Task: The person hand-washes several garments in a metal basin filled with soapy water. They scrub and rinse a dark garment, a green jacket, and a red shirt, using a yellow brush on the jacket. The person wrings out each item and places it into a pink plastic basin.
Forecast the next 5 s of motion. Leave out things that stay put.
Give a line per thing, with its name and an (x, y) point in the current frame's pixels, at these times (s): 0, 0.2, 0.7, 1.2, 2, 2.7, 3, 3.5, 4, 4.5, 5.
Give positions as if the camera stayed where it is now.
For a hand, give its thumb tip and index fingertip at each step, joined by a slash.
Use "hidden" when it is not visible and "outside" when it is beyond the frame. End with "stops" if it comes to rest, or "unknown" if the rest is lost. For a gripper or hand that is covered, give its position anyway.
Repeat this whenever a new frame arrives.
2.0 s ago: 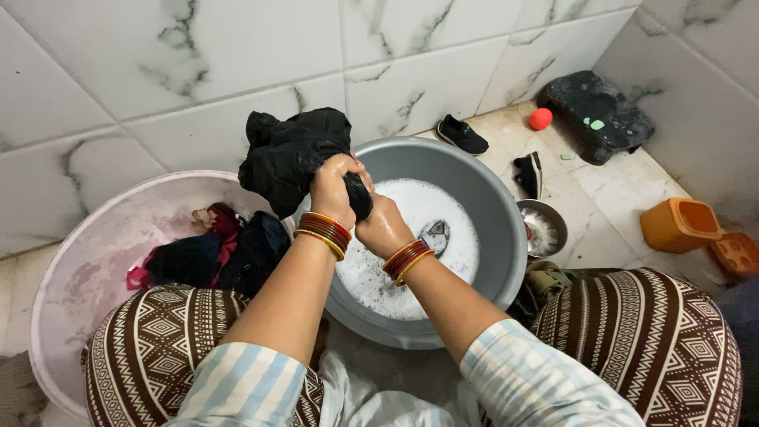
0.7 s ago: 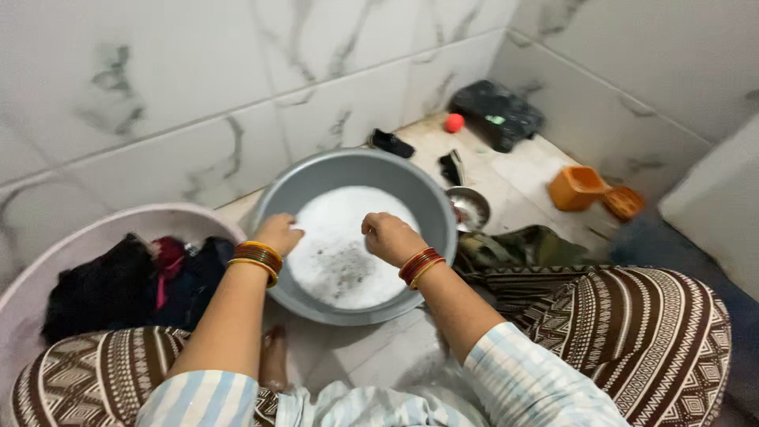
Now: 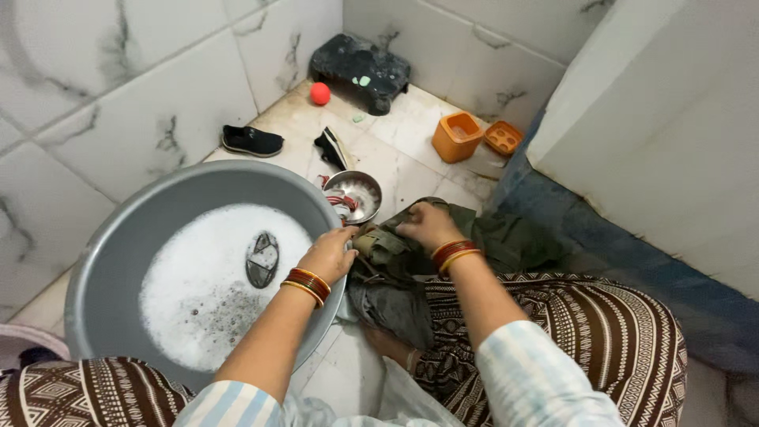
olive green garment: (445, 243) (444, 242) (414, 229) (349, 136) outside outside (49, 176) (206, 270) (204, 244) (220, 248) (222, 263)
dark grey garment: (394, 308) (394, 308) (406, 297) (416, 311) outside outside (9, 341) (163, 326) (154, 322) (174, 318) (189, 318)
left hand: (352, 253)/(354, 230) (363, 250)/(366, 225) (400, 238)/(343, 180) (325, 133)/(302, 101) unknown
right hand: (400, 231)/(415, 210) (385, 262)/(403, 234) (403, 196)/(414, 209) (374, 69)/(352, 68) (213, 149)/(198, 139) (64, 89)/(65, 59) (209, 130)/(217, 120) (244, 237)/(252, 184) (216, 310)/(202, 259) (220, 281)/(220, 258) (238, 243)/(239, 220)

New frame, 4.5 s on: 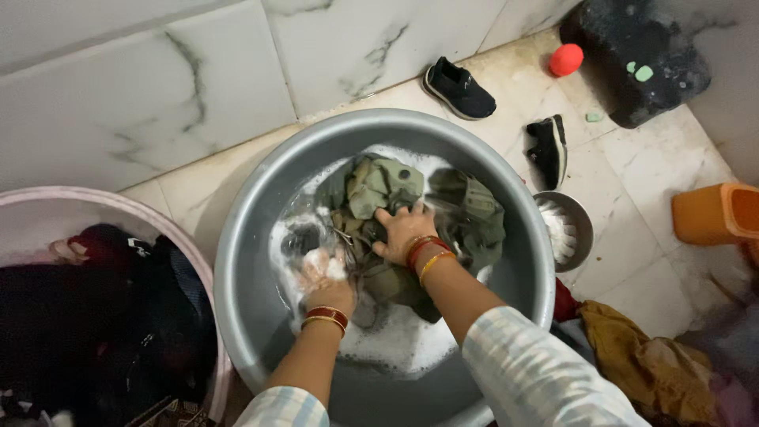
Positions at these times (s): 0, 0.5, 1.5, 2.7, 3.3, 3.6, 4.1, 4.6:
olive green garment: (409, 225) (422, 270) (421, 197) (412, 242) stops
dark grey garment: (311, 249) (327, 261) (341, 230) (356, 340) (428, 341) (390, 321) (366, 305) (365, 299)
left hand: (349, 277)/(338, 263) (358, 318)/(343, 293) (363, 293)/(351, 284) (327, 317)/(307, 296) (244, 229)/(246, 231) (358, 293)/(336, 285) (360, 298)/(338, 291) (352, 272)/(333, 269)
right hand: (379, 247)/(385, 218) (434, 234)/(441, 201) (382, 271)/(381, 220) (390, 336)/(415, 346) (507, 303)/(502, 295) (417, 307)/(418, 290) (383, 321)/(381, 304) (383, 291)/(386, 291)

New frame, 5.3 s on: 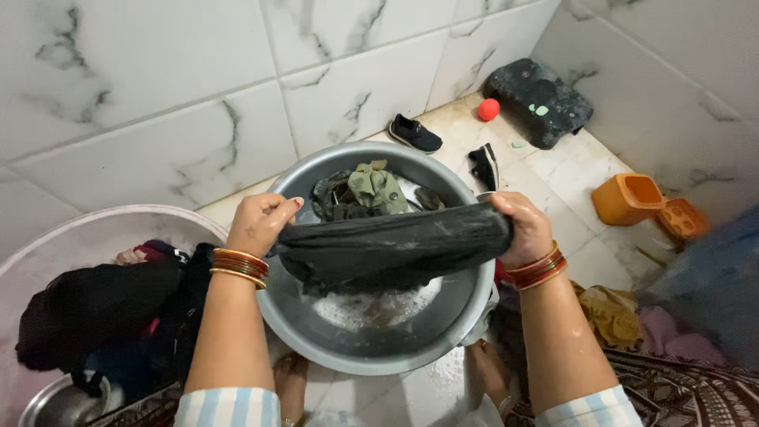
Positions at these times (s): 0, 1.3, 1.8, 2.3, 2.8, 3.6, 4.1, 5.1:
dark grey garment: (385, 247) (384, 259) (371, 282) (373, 299) (387, 293) (338, 250) (315, 244) (359, 285)
left hand: (296, 203)/(291, 220) (338, 244)/(317, 242) (283, 214)/(287, 204) (360, 304)/(342, 303) (372, 255)/(366, 258) (258, 180)/(355, 178) (130, 169)/(207, 145) (344, 283)/(335, 255)
right hand: (500, 200)/(493, 216) (417, 217)/(420, 211) (398, 216)/(404, 192) (401, 319)/(399, 297) (401, 275)/(404, 277) (348, 258)/(338, 260) (394, 212)/(380, 208) (377, 298)/(386, 288)

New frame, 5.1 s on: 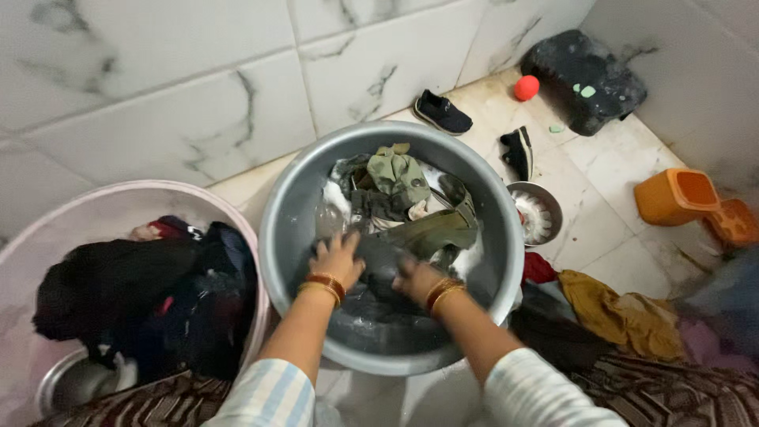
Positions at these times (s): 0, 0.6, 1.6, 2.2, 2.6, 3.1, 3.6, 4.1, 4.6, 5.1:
dark grey garment: (377, 270) (374, 283) (400, 259) (367, 231) (370, 195) (364, 226) (384, 291) (391, 237) (383, 226) (315, 169)
left hand: (361, 267)/(353, 236) (366, 285)/(356, 269) (417, 224)/(411, 230) (339, 264)/(312, 215) (391, 225)/(360, 144) (379, 207)/(389, 209) (422, 308)/(404, 291) (380, 251)/(381, 223) (360, 208)/(359, 193) (349, 177)/(349, 185)
right hand: (394, 285)/(405, 274) (395, 296)/(388, 276) (370, 271)/(391, 220) (387, 225)/(363, 202) (384, 131)/(380, 127) (414, 223)/(424, 181) (421, 238)/(395, 226) (406, 255)/(408, 228) (375, 259)/(380, 239) (305, 246)/(324, 191)

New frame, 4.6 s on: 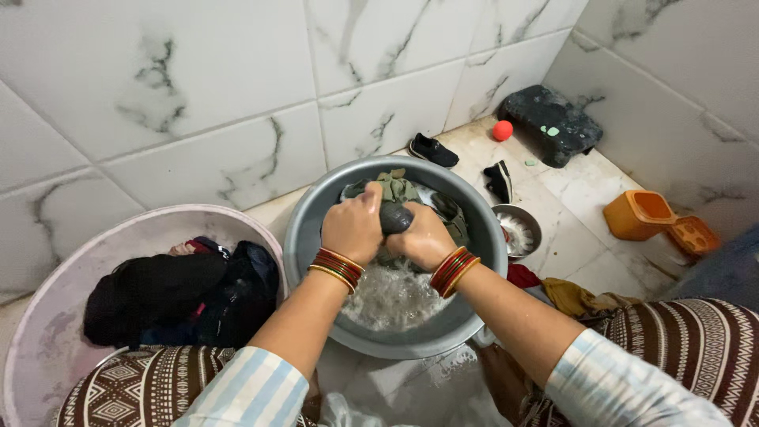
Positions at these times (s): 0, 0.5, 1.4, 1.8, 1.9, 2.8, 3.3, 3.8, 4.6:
dark grey garment: (391, 219) (340, 179) (312, 179) (304, 199) (310, 201) (332, 210) (325, 223) (245, 222) (207, 225)
left hand: (373, 207)/(372, 196) (367, 180)/(366, 187) (312, 143)/(313, 184) (298, 159)/(302, 191) (306, 166)/(308, 200) (340, 192)/(340, 214) (319, 190)/(326, 209) (236, 227)/(253, 205) (154, 232)/(164, 226)
right hand: (386, 242)/(389, 229) (330, 241)/(343, 200) (351, 299)/(346, 293) (370, 235)/(334, 220) (374, 219)/(337, 211) (353, 263)/(356, 266) (343, 265)/(346, 253) (333, 218)/(332, 209) (319, 133)/(310, 149)

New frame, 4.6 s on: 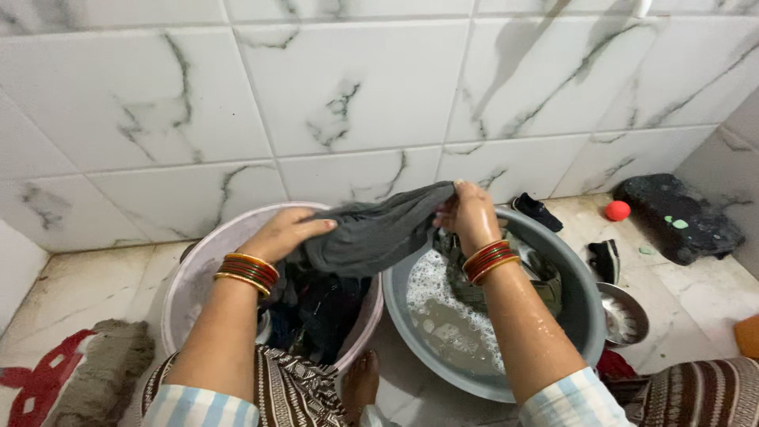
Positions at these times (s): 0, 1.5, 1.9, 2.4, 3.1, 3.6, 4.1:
olive green garment: (516, 270) (491, 275) (491, 302) (467, 306) (485, 286) (508, 334) (479, 342)
dark grey garment: (374, 231) (311, 294) stops
left hand: (328, 227)/(328, 225) (417, 274)/(411, 269) (427, 296)/(418, 292) (434, 323)/(430, 296) (444, 220)/(444, 224) (465, 310)/(460, 315) (470, 329)/(455, 295)
right hand: (461, 180)/(450, 191) (489, 304)/(523, 269) (475, 350)/(479, 353) (503, 250)/(493, 268) (601, 222)/(581, 229) (592, 307)/(610, 312) (485, 333)/(499, 309)

